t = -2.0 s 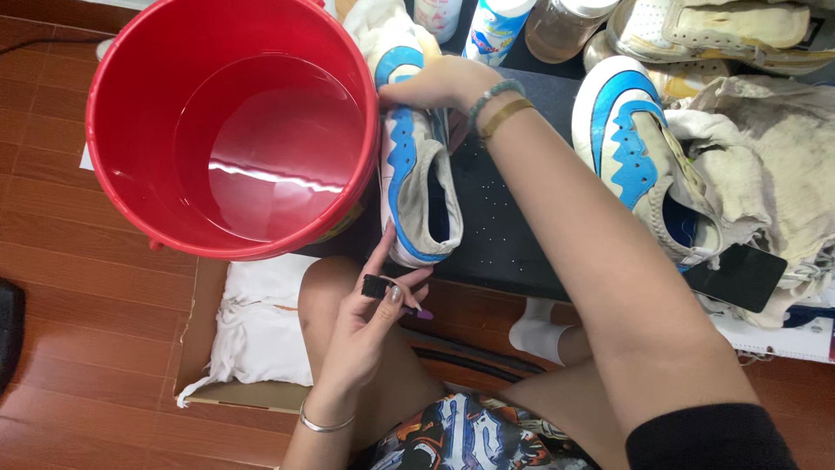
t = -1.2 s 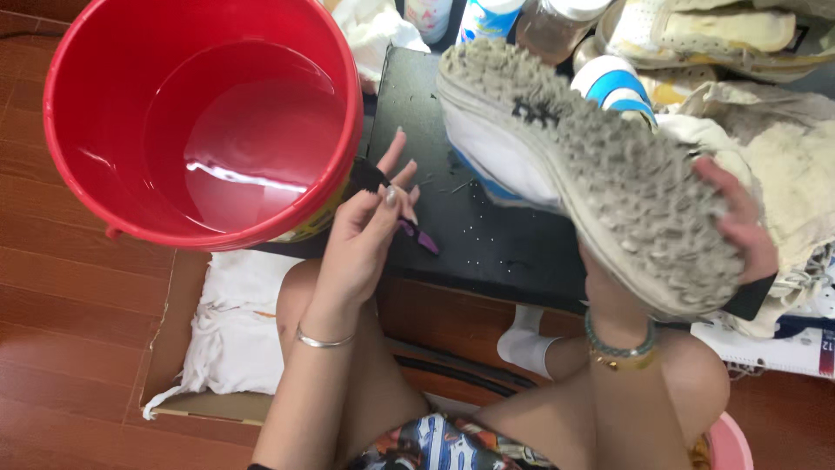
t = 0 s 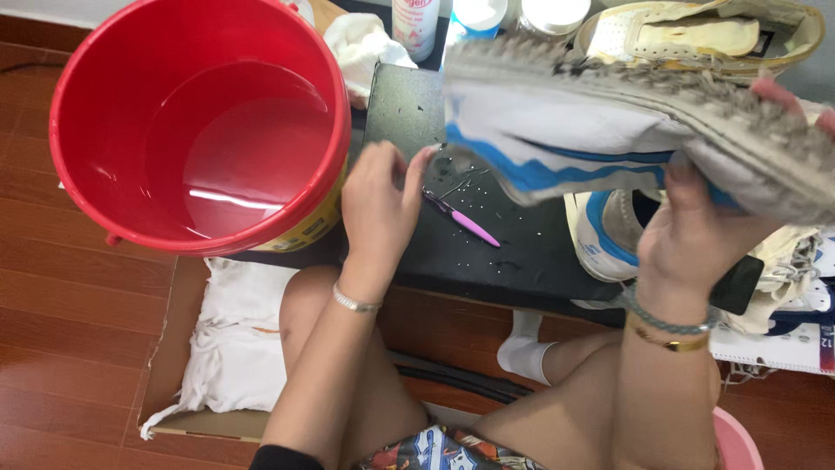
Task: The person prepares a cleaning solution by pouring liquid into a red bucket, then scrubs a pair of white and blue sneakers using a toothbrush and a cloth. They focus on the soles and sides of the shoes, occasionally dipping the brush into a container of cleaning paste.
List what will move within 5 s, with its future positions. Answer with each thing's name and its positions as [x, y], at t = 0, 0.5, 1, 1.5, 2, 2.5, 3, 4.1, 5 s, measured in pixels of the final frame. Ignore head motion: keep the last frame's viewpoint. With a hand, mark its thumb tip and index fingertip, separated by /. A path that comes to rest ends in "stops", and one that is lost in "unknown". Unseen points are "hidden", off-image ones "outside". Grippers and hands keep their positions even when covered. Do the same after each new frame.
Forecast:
white and blue sneaker: [633, 131] [550, 85] [527, 111] [541, 110] [520, 111] [537, 116] [473, 119] [447, 113] [421, 128]
pink and black toothbrush: [441, 205] [462, 224] stops
left hand: [440, 158]/[403, 165] [536, 130]/outside [538, 140]/[500, 27] [542, 152]/[497, 22] [540, 143]/[497, 31] [548, 155]/[511, 44] [490, 95]/[447, 44] [403, 103]/[435, 96] [359, 107]/[407, 96]
right hand: [657, 163]/[796, 121] [695, 145]/[758, 29] [799, 63]/[690, 4] [731, 67]/outside [685, 81]/[607, 32] [686, 106]/[634, 49] [538, 199]/[539, 163] [513, 229]/[516, 225] [530, 231]/[514, 230]

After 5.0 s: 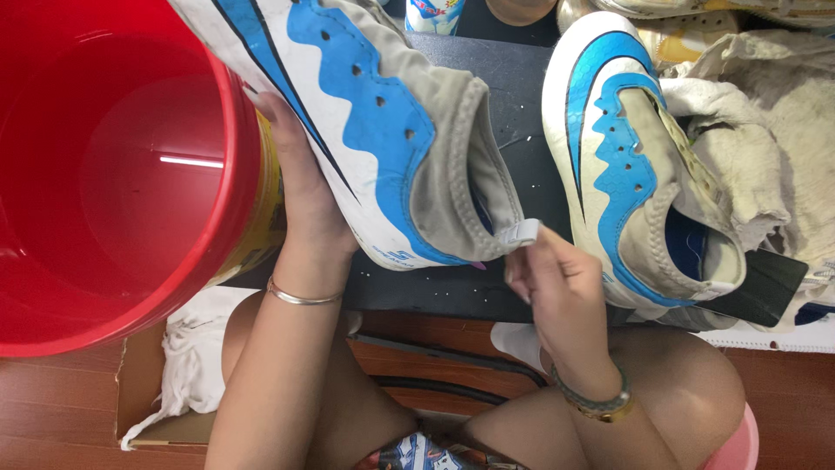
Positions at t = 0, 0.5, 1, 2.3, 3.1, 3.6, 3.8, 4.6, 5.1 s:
white and blue sneaker: [365, 117] [358, 158] [379, 148] [564, 109] [614, 95] [610, 80] [610, 82] [201, 184] [337, 178]
pink and black toothbrush: [479, 265] hidden hidden hidden hidden hidden hidden [423, 237] [539, 194]
left hand: [264, 101]/[342, 70] [244, 110]/[422, 84] [301, 137]/[414, 106] [565, 203]/outside [563, 194]/outside [544, 185]/outside [534, 182]/outside [184, 132]/[106, 22] [213, 84]/[341, 64]
right hand: [524, 242]/[503, 239] [495, 257]/[486, 216] [512, 367]/[507, 323] outside [750, 33]/outside [716, 66]/outside [707, 71]/outside [438, 231]/[455, 219] [531, 256]/[537, 204]

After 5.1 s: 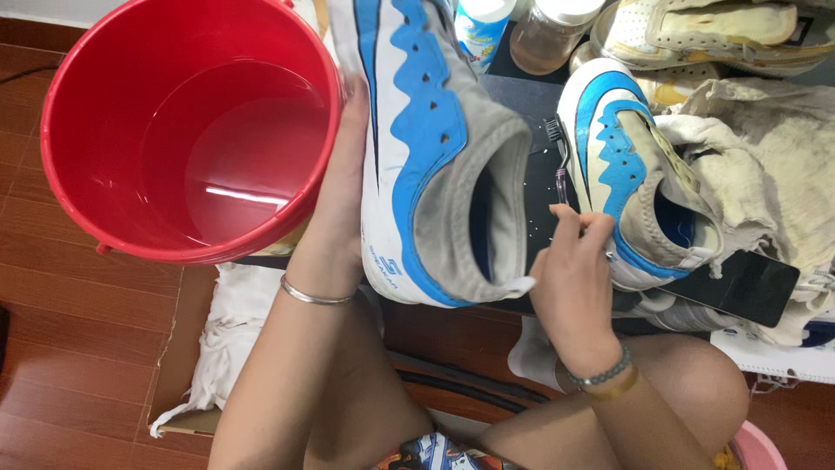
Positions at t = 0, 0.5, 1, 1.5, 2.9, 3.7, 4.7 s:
white and blue sneaker: [431, 144] [409, 181] [444, 148] [419, 99] [451, 69] stops
white and blue sneaker: [633, 176] [633, 176] [633, 176] [633, 176] [660, 122] [549, 130] [646, 103]
pink and black toothbrush: [562, 187] [548, 190] [550, 219] stops
left hand: [354, 84]/[428, 82] [349, 140]/[410, 137] [392, 104]/[456, 117] [407, 217]/[361, 158] [544, 267]/[509, 165] [502, 225]/[478, 124] [544, 211]/[555, 96]
right hand: [552, 251]/[558, 207] [515, 256]/[530, 209] [432, 234]/[504, 143] [374, 199]/[404, 138] [686, 231]/[724, 219] [611, 258]/[592, 224] [789, 83]/[717, 22]

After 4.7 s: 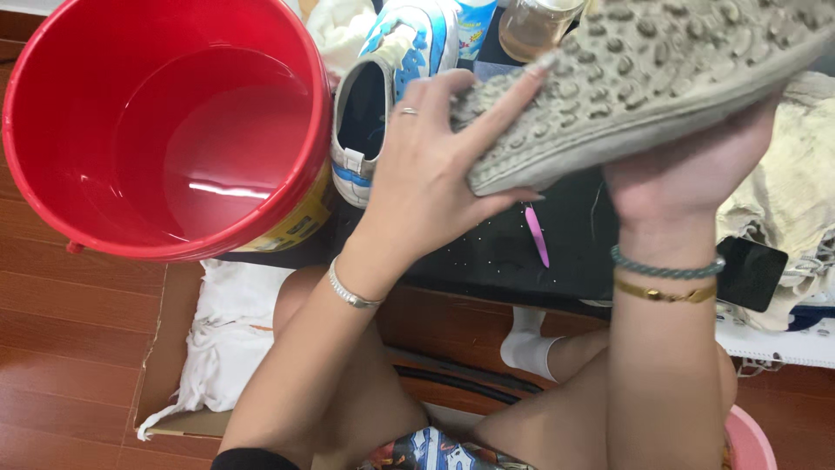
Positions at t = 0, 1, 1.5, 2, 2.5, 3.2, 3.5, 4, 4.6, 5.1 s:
white and blue sneaker: [639, 85] [592, 65] [568, 73] [588, 73] [607, 74] [521, 134] [606, 146] [595, 124] [800, 116] outside
left hand: [533, 200]/[543, 74] [520, 179]/[512, 39] [511, 189]/[497, 50] [502, 180]/[486, 66] [509, 196]/[526, 64] [400, 135]/[472, 123] [463, 154]/[519, 148] [475, 126]/[545, 129] [485, 174]/[509, 130] [453, 204]/[473, 167]
right hand: [787, 63]/outside [790, 46]/outside [781, 24]/outside [803, 19]/outside [814, 21]/outside [699, 229]/[659, 75] [576, 217]/[770, 100] [709, 96]/[738, 32] outside outside

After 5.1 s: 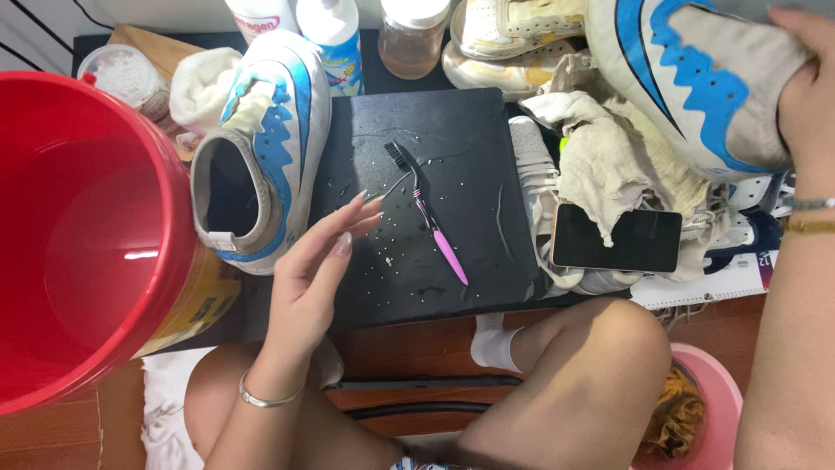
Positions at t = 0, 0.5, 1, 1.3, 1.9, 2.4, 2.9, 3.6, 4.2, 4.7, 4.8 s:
white and blue sneaker: [264, 151] [264, 151] [264, 151] [264, 151] [264, 151] [262, 125] [244, 126] [239, 154] [247, 142] stops
white and blue sneaker: [705, 78] [698, 78] [657, 95] stops
pink and black toothbrush: [427, 214] [427, 214] [408, 217] [475, 171] [409, 198] [479, 161] [459, 167] stops
left hand: [347, 242]/[360, 199] [344, 249]/[358, 210] [353, 281]/[345, 233] [339, 306]/[330, 267] [404, 288]/[399, 241] [303, 212]/[281, 221] [270, 140]/[245, 155] [310, 235]/[289, 264] [311, 234]/[288, 263] [303, 235]/[288, 254] [303, 237]/[287, 249]
right hand: [794, 70]/[770, 44] [714, 133]/[726, 98] [448, 233]/[463, 221] [508, 199]/[524, 188] [467, 218]/[455, 196] [516, 192]/[514, 171] [468, 218]/[476, 176] [390, 275]/[374, 228] [335, 355]/[325, 289] [414, 254]/[393, 193] [447, 211]/[432, 167]

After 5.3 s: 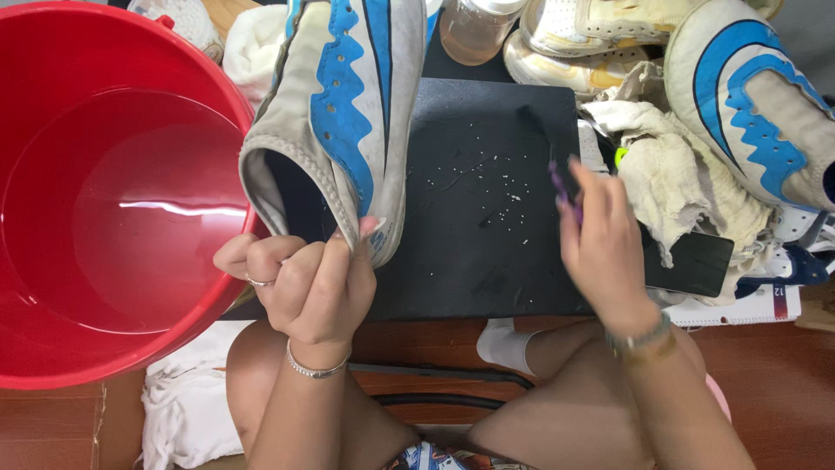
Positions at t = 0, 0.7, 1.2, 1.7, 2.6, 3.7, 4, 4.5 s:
pink and black toothbrush: [558, 180] [577, 221] [568, 258] [491, 280] [539, 226] [625, 151] [639, 145] [574, 144]
left hand: [369, 213]/[350, 235] [367, 212]/[349, 237] [363, 213]/[348, 237] [368, 214]/[349, 239] [359, 216]/[340, 241] [357, 218]/[339, 247] [351, 216]/[344, 241] [356, 222]/[341, 241]
right hand: [563, 208]/[571, 169] [593, 264]/[584, 212] [590, 306]/[574, 265] [534, 318]/[497, 282] [580, 264]/[559, 227] [617, 179]/[618, 145] [622, 168]/[624, 136] [596, 182]/[585, 143]

